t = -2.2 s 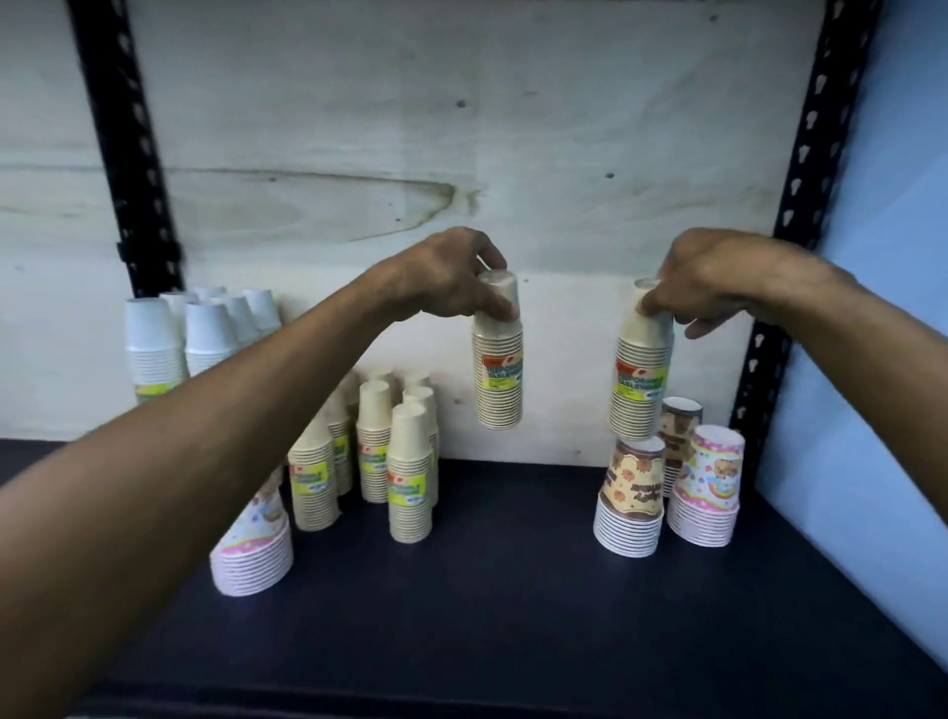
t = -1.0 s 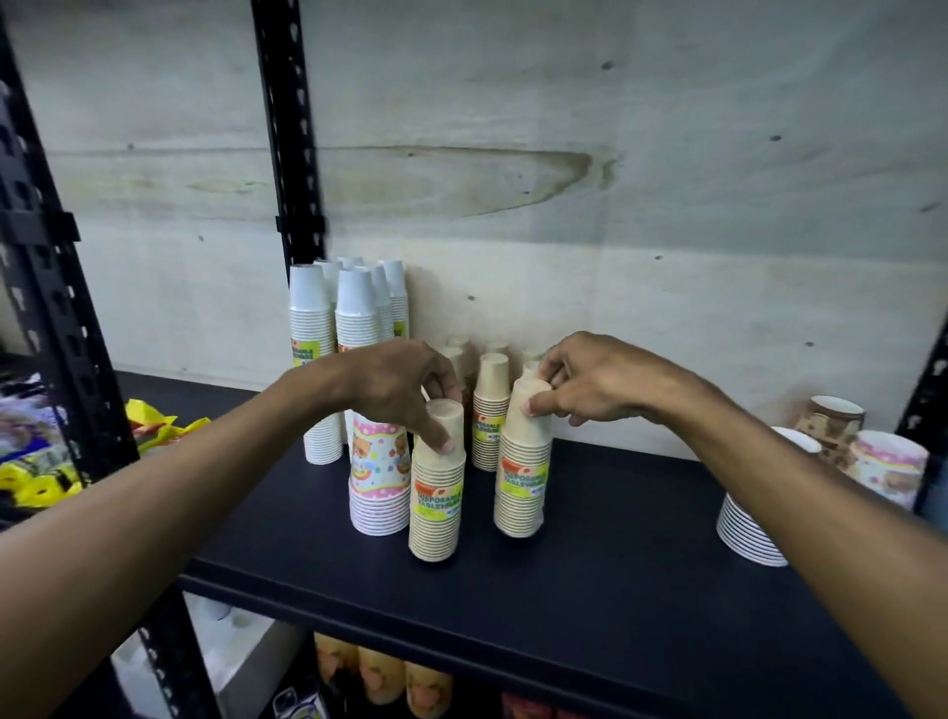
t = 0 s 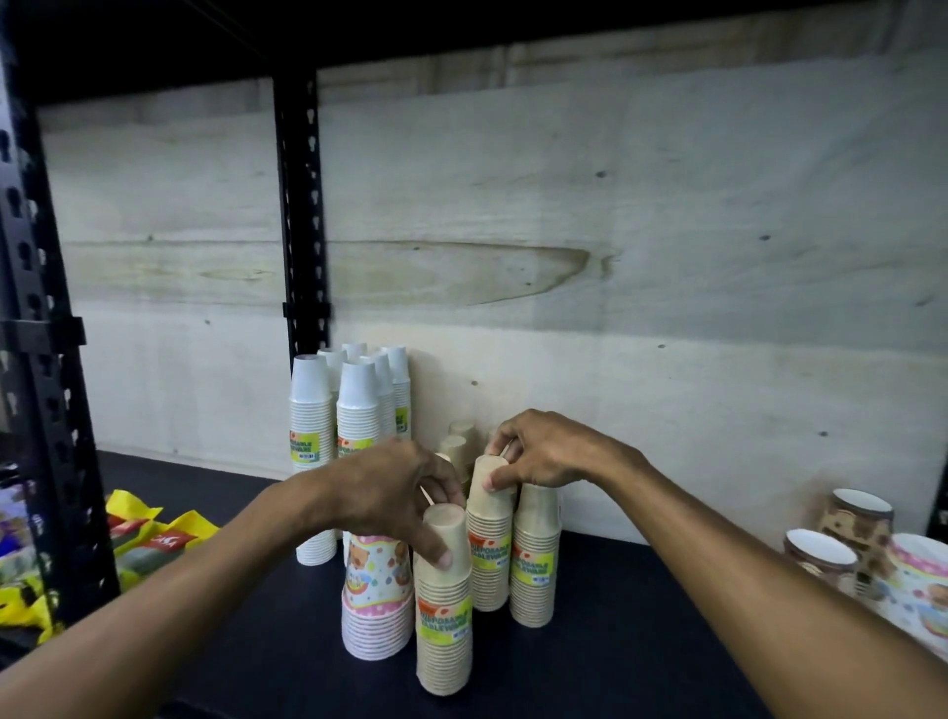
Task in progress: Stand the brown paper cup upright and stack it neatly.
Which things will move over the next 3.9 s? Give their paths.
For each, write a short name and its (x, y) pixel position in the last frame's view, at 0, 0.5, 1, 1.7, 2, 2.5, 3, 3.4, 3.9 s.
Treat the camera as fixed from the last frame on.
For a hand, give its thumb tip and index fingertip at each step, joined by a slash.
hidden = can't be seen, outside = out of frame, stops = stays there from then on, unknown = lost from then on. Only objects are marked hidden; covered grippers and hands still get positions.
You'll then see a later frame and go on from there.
stack of plain brown paper cups: (444, 603) (447, 603) (451, 599) (471, 577) stops
left hand: (453, 562)/(466, 503) (457, 563)/(468, 507) (461, 557)/(470, 505) (482, 539)/(492, 489) (478, 531)/(494, 488) (480, 525)/(490, 480) (454, 446)/(449, 435) (438, 474)/(443, 452) (434, 472)/(437, 450)
right hand: (483, 488)/(488, 458) (489, 495)/(492, 467) (486, 487)/(488, 462) (512, 494)/(513, 463) (518, 495)/(513, 464) (529, 496)/(524, 472) (496, 468)/(488, 446) (486, 479)/(471, 458) (483, 474)/(476, 452)

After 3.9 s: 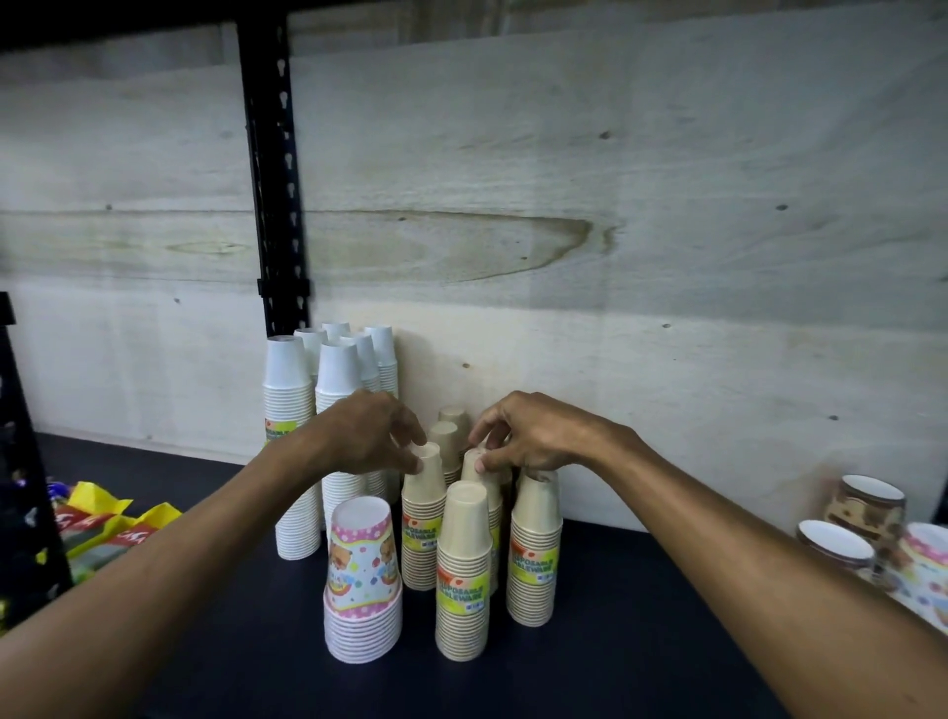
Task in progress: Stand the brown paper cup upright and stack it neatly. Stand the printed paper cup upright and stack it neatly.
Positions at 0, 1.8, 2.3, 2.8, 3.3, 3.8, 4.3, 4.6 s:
stack of pink printed paper cups: (363, 580) (635, 530) (677, 515) (661, 511) (665, 513) (666, 512) (676, 508) (679, 509)
stack of brown printed paper cups: (834, 549) (850, 608) (792, 533) (749, 523) (748, 525) (753, 525) stops
left hand: (422, 464)/(425, 439) (639, 485)/(631, 432) (674, 490)/(686, 446) (661, 485)/(663, 441) (663, 482)/(661, 448) (667, 476)/(654, 451) (647, 469)/(665, 459) (651, 469)/(663, 457)
right hand: (476, 465)/(468, 441) (829, 569)/(788, 507) (768, 511)/(746, 450) (727, 503)/(721, 450) (722, 497)/(729, 464) (719, 491)/(736, 465) (725, 497)/(731, 468) (726, 495)/(732, 466)

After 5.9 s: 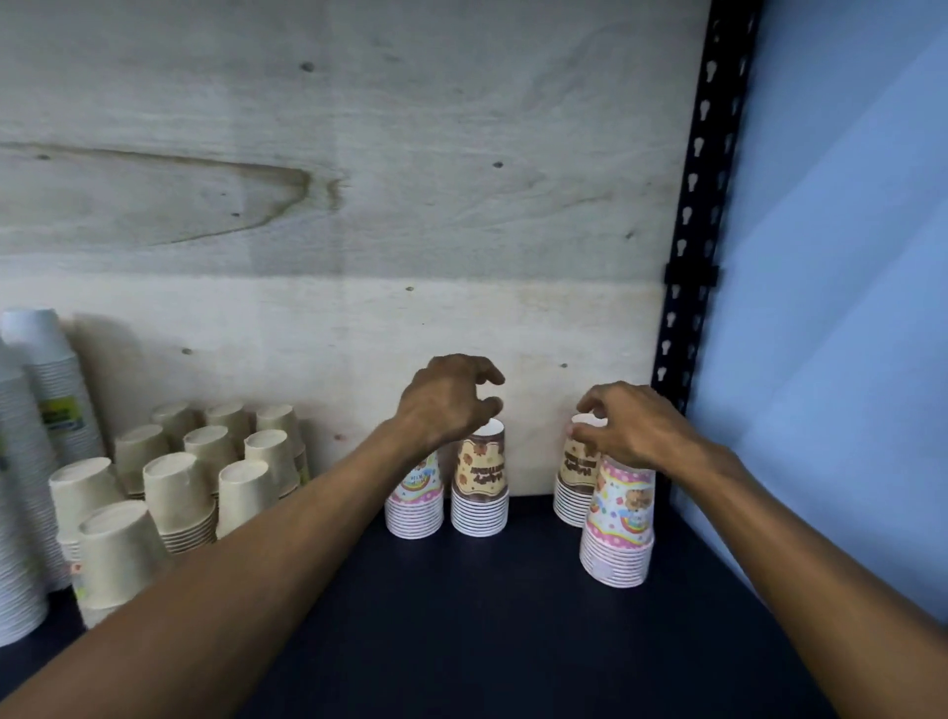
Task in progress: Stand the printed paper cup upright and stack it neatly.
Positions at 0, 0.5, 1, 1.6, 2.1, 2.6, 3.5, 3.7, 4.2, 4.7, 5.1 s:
stack of brown printed paper cups: (578, 474) (595, 463) (595, 464) (532, 520) (426, 564) (413, 548) (411, 542) (414, 536) (417, 534) (416, 530) (415, 524)
stack of pink printed paper cups: (619, 516) (647, 510) (676, 508) (650, 550) (537, 561) (509, 543) (485, 532) (486, 528) (488, 527) (488, 524) (485, 519)
left hand: (500, 398)/(502, 375) (590, 440)/(585, 416) (609, 443)/(590, 420) (551, 475)/(518, 416) (456, 508)/(429, 447) (435, 532)/(407, 467) (431, 600)/(396, 483) (429, 618)/(383, 470) (428, 620)/(421, 496) (420, 609)/(415, 495) (425, 604)/(415, 496)
right hand: (565, 426)/(579, 404) (613, 475)/(628, 471) (654, 488)/(652, 452) (640, 527)/(638, 474) (534, 523)/(545, 481) (519, 569)/(523, 530) (498, 577)/(522, 483) (501, 588)/(520, 474) (498, 590)/(482, 486) (498, 586)/(481, 485) (493, 582)/(480, 483)

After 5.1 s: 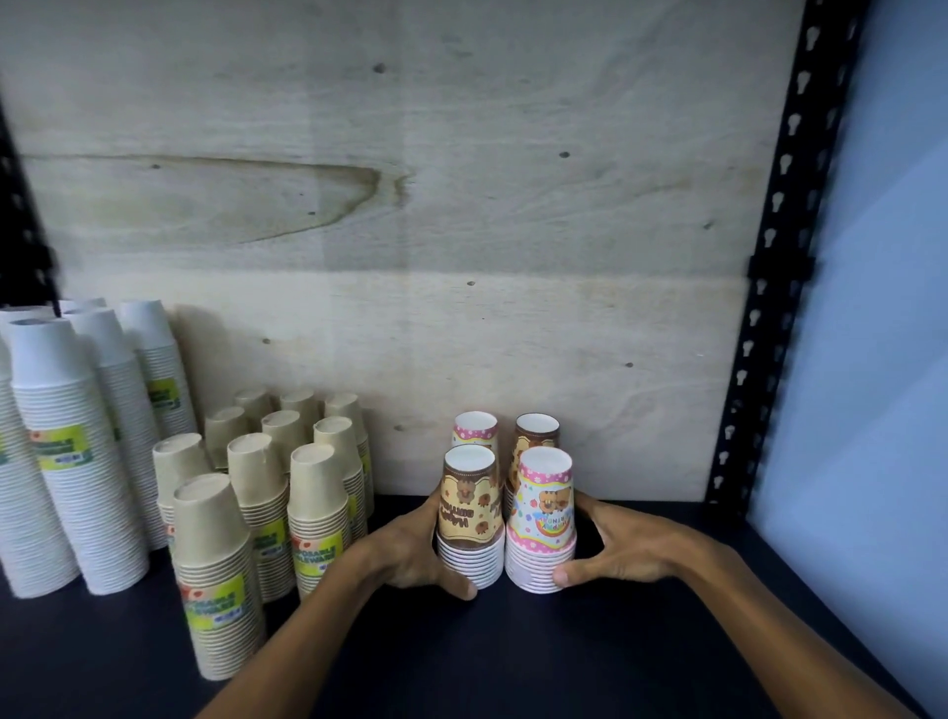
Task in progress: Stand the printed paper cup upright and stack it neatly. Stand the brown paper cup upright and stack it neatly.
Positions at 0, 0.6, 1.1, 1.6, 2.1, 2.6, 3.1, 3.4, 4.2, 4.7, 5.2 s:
stack of pink printed paper cups: (542, 519) (541, 518) (521, 521) stops
left hand: (479, 599)/(471, 490) (471, 603)/(457, 472) (460, 584)/(415, 434) (309, 487)/(307, 394) (96, 597)/(152, 434) (150, 640)/(194, 477) (171, 611)/(207, 477) (156, 595)/(221, 482) (184, 571)/(221, 475) (213, 588)/(231, 497) (200, 607)/(218, 488)
right hand: (549, 583)/(537, 482) (558, 586)/(556, 479) (578, 555)/(606, 435) (440, 524)/(485, 413) (291, 580)/(376, 451) (281, 615)/(368, 481) (295, 603)/(343, 479) (301, 594)/(343, 474) (300, 595)/(341, 475) (311, 591)/(335, 477) (312, 598)/(339, 488)

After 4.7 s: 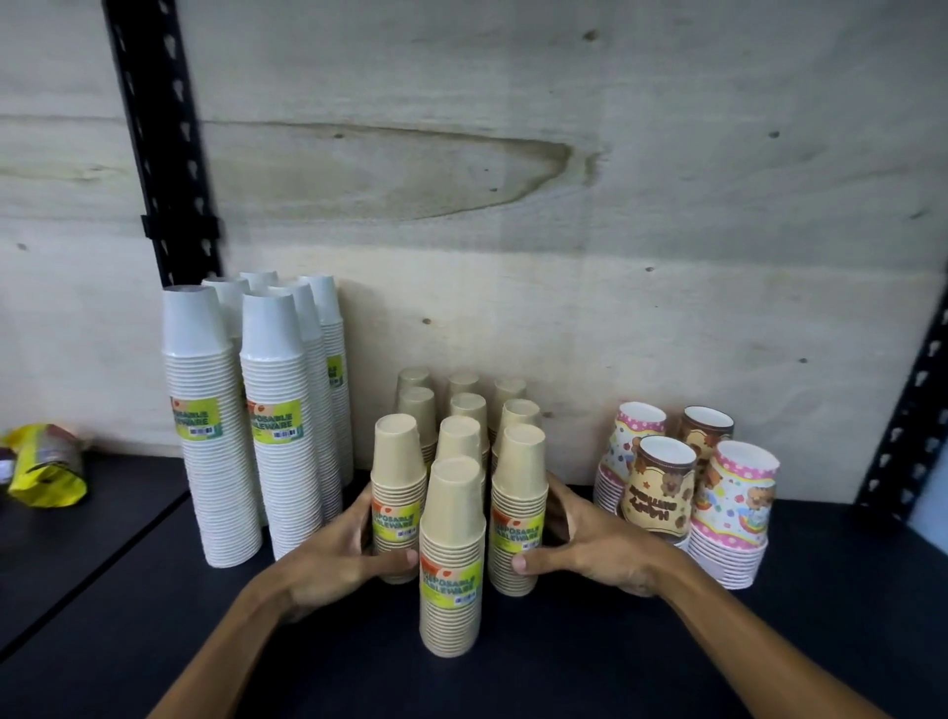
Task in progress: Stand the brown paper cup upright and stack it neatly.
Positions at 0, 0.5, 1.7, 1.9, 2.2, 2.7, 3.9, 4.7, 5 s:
left hand: (418, 568)/(411, 478) (410, 587)/(398, 469) (385, 575)/(375, 456) (360, 510)/(357, 429) (415, 383)/(406, 348) (440, 359)/(426, 354) (441, 371)/(435, 365) stops
right hand: (520, 577)/(512, 463) (523, 585)/(515, 475) (542, 574)/(536, 467) (567, 511)/(555, 434) (552, 398)/(549, 368) (503, 375)/(506, 369) (502, 377)/(504, 387) (472, 389)/(461, 371) (469, 388)/(459, 371)

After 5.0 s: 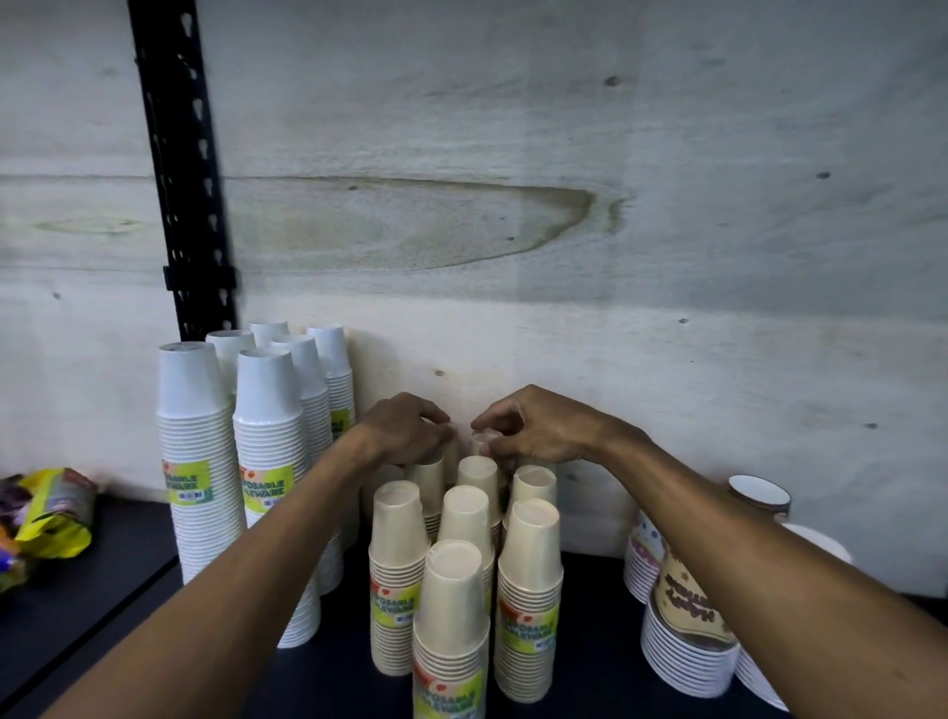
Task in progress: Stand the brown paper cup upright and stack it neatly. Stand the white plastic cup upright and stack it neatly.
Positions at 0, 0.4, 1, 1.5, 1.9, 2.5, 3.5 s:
left hand: (457, 422)/(452, 417) (455, 427)/(444, 414) (420, 414)/(403, 401) (202, 498)/(177, 531) (134, 671)/(110, 610) (197, 667)/(235, 525) (244, 615)/(265, 519)
right hand: (482, 448)/(472, 427) (491, 444)/(486, 418) (496, 429)/(500, 405) (313, 467)/(361, 423) (194, 619)/(286, 551) (238, 642)/(314, 526) (272, 618)/(325, 510)

